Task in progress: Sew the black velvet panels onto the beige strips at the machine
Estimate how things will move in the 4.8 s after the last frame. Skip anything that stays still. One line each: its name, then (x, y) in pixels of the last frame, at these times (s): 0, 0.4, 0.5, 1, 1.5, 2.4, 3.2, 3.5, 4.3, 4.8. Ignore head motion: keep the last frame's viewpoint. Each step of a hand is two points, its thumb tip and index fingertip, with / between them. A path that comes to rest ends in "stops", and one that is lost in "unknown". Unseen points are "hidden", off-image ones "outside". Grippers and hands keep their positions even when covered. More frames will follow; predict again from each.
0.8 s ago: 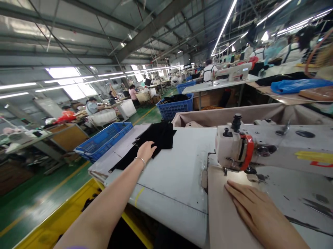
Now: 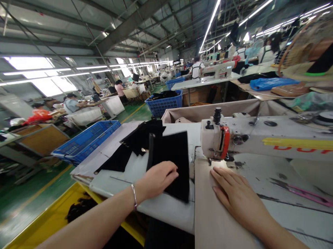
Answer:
beige strip: (217, 218) (230, 230) (231, 232) (236, 238) (235, 236) (236, 237) (235, 236) (230, 217) (231, 210) (226, 190)
black velvet panel with zipper: (171, 163) (185, 199) (182, 209) (189, 219) (190, 220) (193, 215) (193, 216) (191, 197) (193, 194) (190, 172)
left hand: (173, 166)/(176, 164) (195, 164)/(192, 159) (195, 169)/(195, 162) (205, 171)/(201, 169) (208, 167)/(208, 162) (207, 164)/(206, 165) (207, 172)/(212, 167) (211, 225)/(219, 202) (211, 212)/(222, 201) (210, 219)/(221, 219)
right hand: (217, 189)/(212, 173) (218, 188)/(212, 173) (219, 187)/(213, 173) (216, 188)/(211, 171) (218, 187)/(212, 171) (216, 188)/(213, 168) (216, 187)/(212, 170) (223, 215)/(217, 196) unknown

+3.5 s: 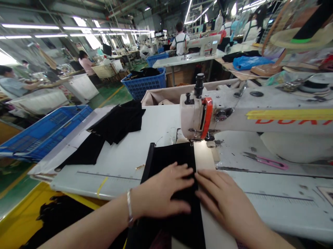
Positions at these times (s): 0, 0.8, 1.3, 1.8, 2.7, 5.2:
beige strip: (207, 194) (208, 187) (205, 169) (203, 154) (201, 144) hidden
black velvet panel with zipper: (171, 181) (172, 178) (170, 157) (171, 140) (171, 124) hidden
left hand: (189, 205)/(197, 181) (190, 193)/(200, 180) (188, 199)/(198, 197) (190, 174)/(197, 170) (187, 149)/(192, 148) (189, 174)/(196, 161)

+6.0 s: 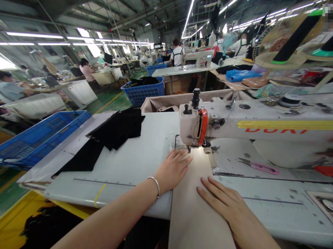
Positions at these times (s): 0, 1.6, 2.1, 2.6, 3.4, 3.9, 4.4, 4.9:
beige strip: (194, 204) (198, 200) (198, 199) (197, 200) (196, 194) stops
pink thread snips: (260, 167) (260, 167) (260, 167) (260, 167) (260, 167) (260, 167) (253, 165) (209, 165)
left hand: (188, 168)/(194, 158) (187, 166)/(191, 160) (186, 167)/(191, 160) (186, 166)/(189, 163) (189, 133)/(198, 130) (188, 167)/(199, 159) (194, 161)/(196, 163) (194, 158)/(196, 159)

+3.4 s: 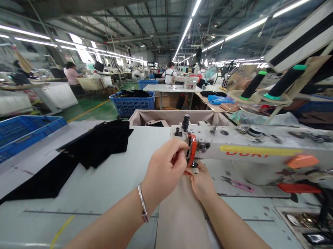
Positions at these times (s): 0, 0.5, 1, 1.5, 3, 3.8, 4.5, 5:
pink thread snips: (239, 185) (239, 185) (234, 184) (197, 186) hidden hidden hidden (222, 171)
left hand: (180, 155)/(188, 152) (177, 189)/(188, 181) (182, 181)/(184, 183) (183, 178)/(184, 179) (173, 168)/(175, 173) (174, 167)/(176, 172) stops
right hand: (187, 168)/(189, 165) (191, 182)/(194, 181) (231, 188)/(229, 180) (196, 191)/(196, 196) unknown

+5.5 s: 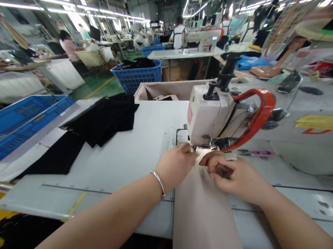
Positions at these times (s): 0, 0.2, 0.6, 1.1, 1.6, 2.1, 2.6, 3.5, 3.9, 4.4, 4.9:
beige strip: (202, 207) (202, 207) (202, 207) (202, 207) (202, 207) (202, 208) (194, 194) (205, 229) (205, 231) (212, 235) (219, 238)
black velvet panel with zipper: hidden hidden hidden hidden hidden hidden (90, 122) (149, 193) (143, 212) (157, 231) (167, 221)
left hand: (195, 160)/(198, 158) (195, 161)/(198, 159) (196, 161)/(197, 158) (197, 161)/(198, 159) (196, 160)/(197, 159) (197, 160)/(198, 158) (172, 154)/(178, 148) (160, 168)/(163, 165) (164, 152)/(160, 150) (183, 163)/(185, 163) (189, 159)/(193, 154)
right hand: (214, 176)/(214, 177) (214, 180)/(211, 181) (213, 167)/(213, 169) (215, 177)/(212, 176) (215, 174)/(212, 174) (213, 153)/(211, 154) (203, 187)/(198, 166) (199, 197)/(193, 171) (204, 182)/(197, 164) (203, 183)/(197, 163) (203, 182)/(199, 162)

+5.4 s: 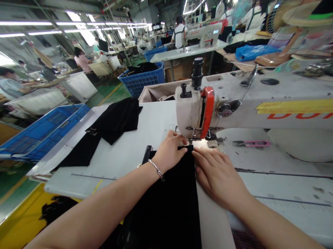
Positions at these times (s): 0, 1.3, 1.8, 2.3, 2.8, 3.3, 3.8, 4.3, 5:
beige strip: (211, 213) (215, 216) (213, 212) (211, 202) (210, 204) (208, 189) (207, 183) (206, 172) (203, 153)
black velvet panel with zipper: (169, 201) (171, 206) (171, 203) (169, 189) (169, 189) (170, 181) (167, 173) (167, 159) (167, 139)
left hand: (185, 149)/(186, 144) (188, 150)/(190, 148) (188, 156)/(193, 151) outside/(200, 234) (184, 237)/(201, 214) (190, 194)/(200, 175) (187, 228)/(197, 226) (187, 206)/(196, 205) (185, 173)/(193, 171)
right hand: (200, 168)/(193, 153) (195, 171)/(192, 152) (195, 170)/(193, 151) (210, 232)/(202, 205) outside/(203, 226) (214, 227)/(199, 205) (218, 241)/(201, 217) (213, 219)/(198, 199) (211, 184)/(196, 170)

